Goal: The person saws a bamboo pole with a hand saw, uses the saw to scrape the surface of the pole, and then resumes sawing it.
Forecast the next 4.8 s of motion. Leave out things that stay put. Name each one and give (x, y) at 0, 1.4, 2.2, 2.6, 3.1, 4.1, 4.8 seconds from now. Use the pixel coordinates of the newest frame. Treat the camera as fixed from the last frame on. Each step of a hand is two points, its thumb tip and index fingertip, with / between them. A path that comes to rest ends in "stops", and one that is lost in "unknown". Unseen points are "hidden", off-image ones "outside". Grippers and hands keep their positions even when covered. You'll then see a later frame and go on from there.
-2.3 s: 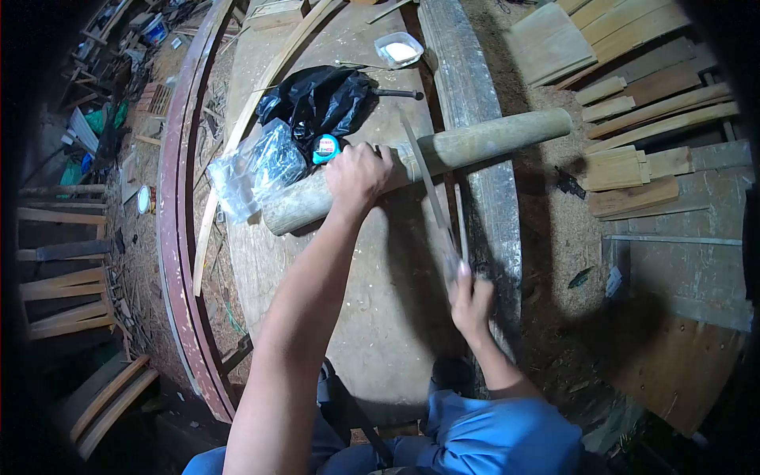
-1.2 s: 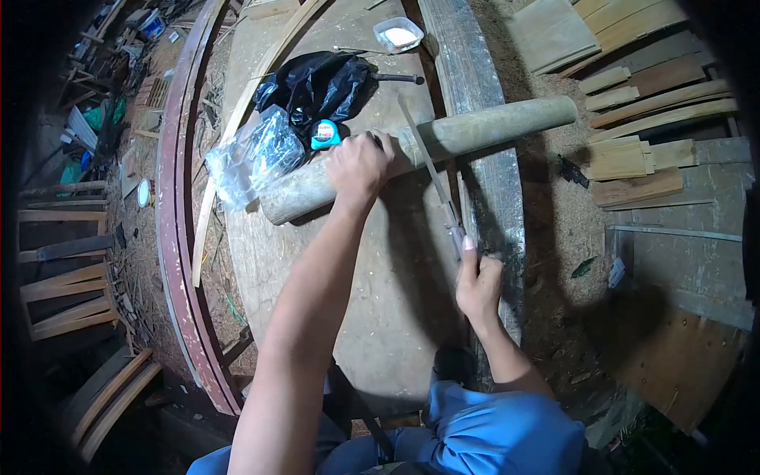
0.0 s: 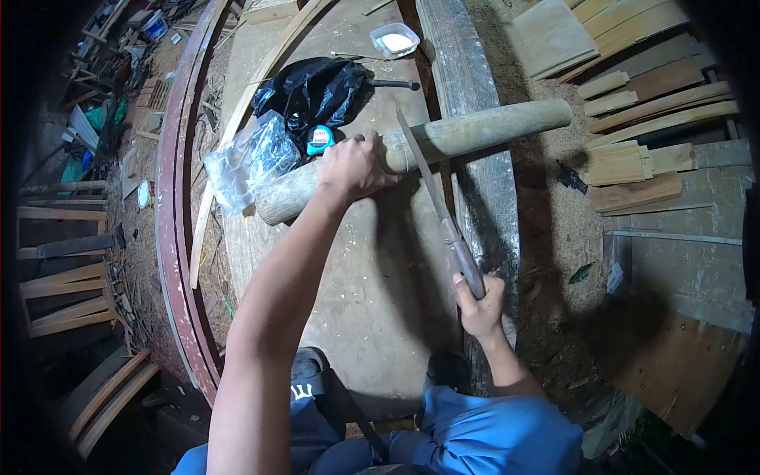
thick bamboo pole: (419, 146) (421, 145) (419, 149) (422, 150) (421, 153) (422, 153) (441, 137)
hand saw with brown handle: (442, 209) (440, 203) (430, 178) (420, 155) (426, 173) (471, 224) (460, 216)
left hand: (398, 174)/(370, 143) (396, 175)/(372, 143) (400, 178)/(373, 146) (402, 181)/(377, 150) (403, 179)/(377, 146) (404, 178)/(376, 145) (365, 174)/(350, 131)
right hand: (456, 272)/(465, 299) (450, 263)/(460, 290) (442, 233)/(453, 260) (434, 206)/(441, 234) (438, 231)/(446, 254) (472, 294)/(478, 315) (484, 287)/(488, 300)

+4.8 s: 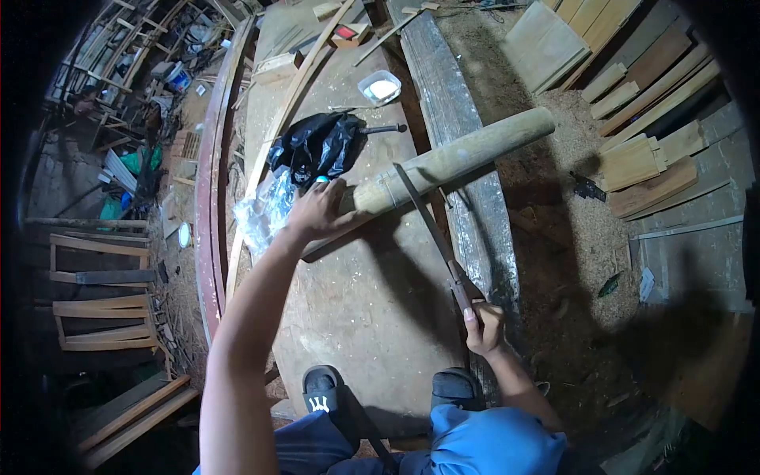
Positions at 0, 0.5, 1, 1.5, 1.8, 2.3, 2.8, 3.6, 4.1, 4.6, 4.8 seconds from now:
thick bamboo pole: (422, 173) (406, 188) (390, 192) (401, 180) (406, 174) (406, 171) (403, 179) (404, 185) (409, 194) (421, 189) (408, 190)
hand saw with brown handle: (442, 243) (381, 265) (388, 263) (382, 261) (382, 261) (382, 261) (382, 261) (426, 254) (428, 220) (426, 217) (422, 214)
left hand: (357, 215)/(343, 179) (276, 268)/(267, 227) (354, 234)/(337, 195) (357, 223)/(342, 191) (355, 216)/(341, 184) (350, 215)/(349, 184) (328, 224)/(323, 193) (306, 226)/(315, 206) (360, 247)/(340, 199) (362, 253)/(345, 207) (362, 245)/(348, 196)
right hand: (467, 307)/(476, 319) (436, 310)/(446, 300) (438, 300)/(438, 289) (436, 197)/(430, 162) (431, 185)/(428, 148) (431, 186)/(429, 150) (424, 276)/(428, 247) (439, 308)/(448, 296) (447, 278)/(459, 274) (441, 272)/(450, 268) (438, 264)/(444, 269)

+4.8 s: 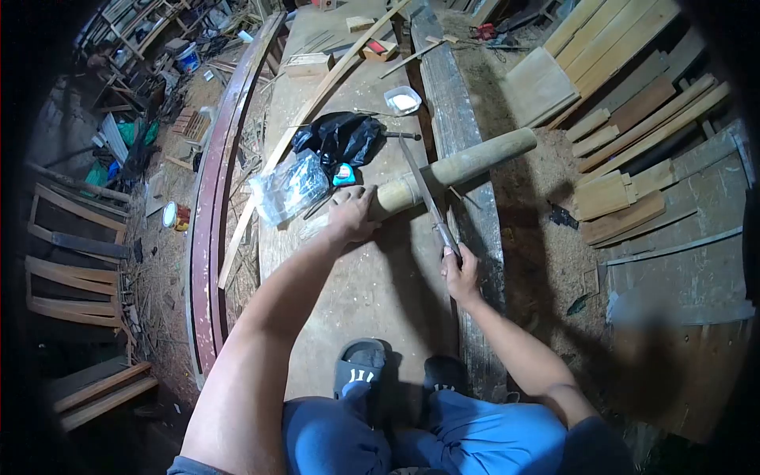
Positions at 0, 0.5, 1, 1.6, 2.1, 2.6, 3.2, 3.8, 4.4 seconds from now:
hand saw with brown handle: (432, 205) (425, 204) (425, 208) (425, 207) (426, 211) (423, 210) (423, 202) (420, 197) (426, 219)
left hand: (377, 225)/(371, 182) (370, 214)/(368, 176) (370, 210)/(366, 173) (386, 207)/(364, 177) stops
right hand: (445, 246)/(448, 253) (440, 237)/(439, 259) (440, 241)/(438, 265) (437, 237)/(439, 262) (440, 242)/(442, 268) (436, 242)/(439, 269) (433, 231)/(436, 258) (429, 222)/(433, 249) (440, 256)/(441, 284)

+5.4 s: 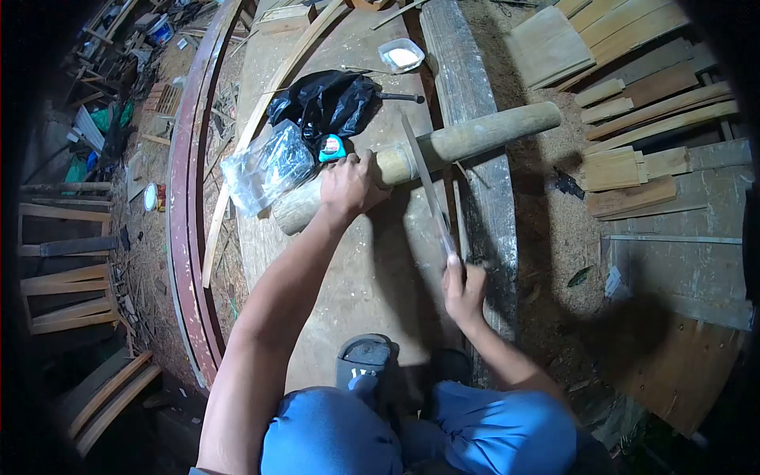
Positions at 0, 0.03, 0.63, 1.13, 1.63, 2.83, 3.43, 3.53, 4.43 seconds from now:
hand saw with brown handle: (433, 203) (432, 194) (423, 170) (426, 171) (434, 188) (442, 175) (425, 173) stops
right hand: (450, 247)/(447, 276) (450, 242)/(447, 271) (435, 203)/(438, 235) (441, 204)/(444, 237) (452, 216)/(453, 252) (466, 218)/(455, 248) (447, 216)/(441, 245) (443, 217)/(439, 249) (438, 214)/(437, 241)

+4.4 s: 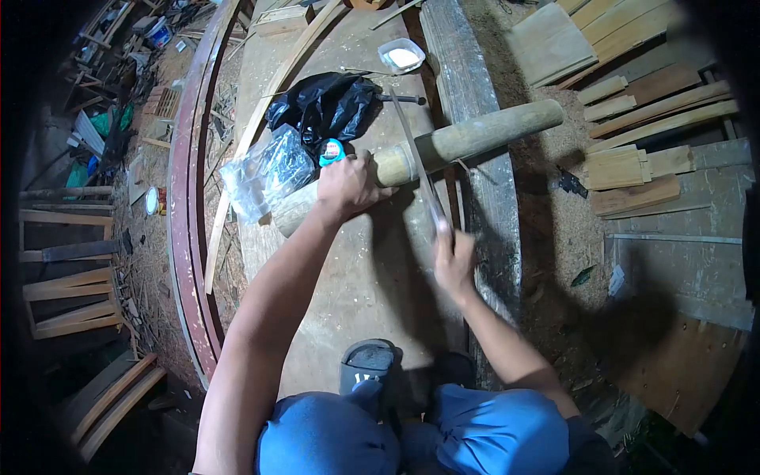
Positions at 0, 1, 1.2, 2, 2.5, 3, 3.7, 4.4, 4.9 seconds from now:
hand saw with brown handle: (426, 179) (430, 210) (423, 170) (435, 212) (432, 204) (449, 183) (434, 213) (427, 180) (423, 165)
right hand: (441, 221)/(440, 248) (450, 264)/(443, 292) (441, 207)/(436, 241) (457, 267)/(448, 296) (452, 256)/(446, 286) (455, 249)/(456, 264) (441, 270)/(448, 293) (433, 229)/(442, 255) (431, 213)/(439, 238)

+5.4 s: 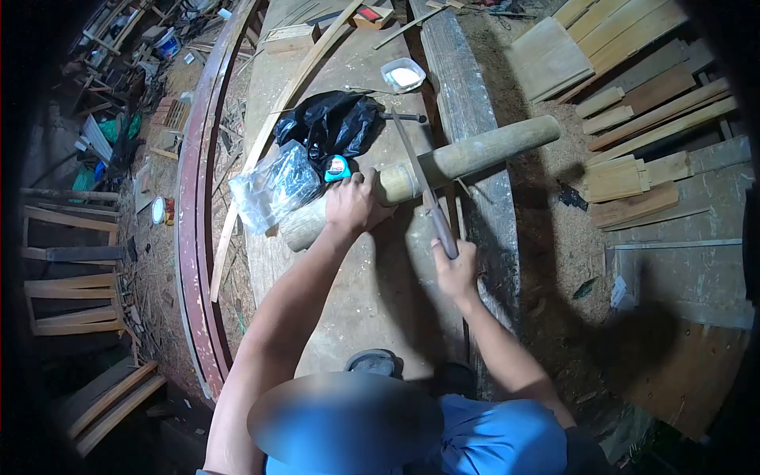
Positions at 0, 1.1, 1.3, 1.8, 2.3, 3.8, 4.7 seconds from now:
hand saw with brown handle: (425, 188) (434, 227) (428, 201) (426, 196) (419, 178) (427, 213) (432, 203)
right hand: (433, 237)/(441, 261) (440, 289)/(447, 309) (432, 250)/(440, 274) (429, 245)/(439, 269) (425, 231)/(433, 255) (431, 267)/(437, 286) (441, 256)/(450, 277)

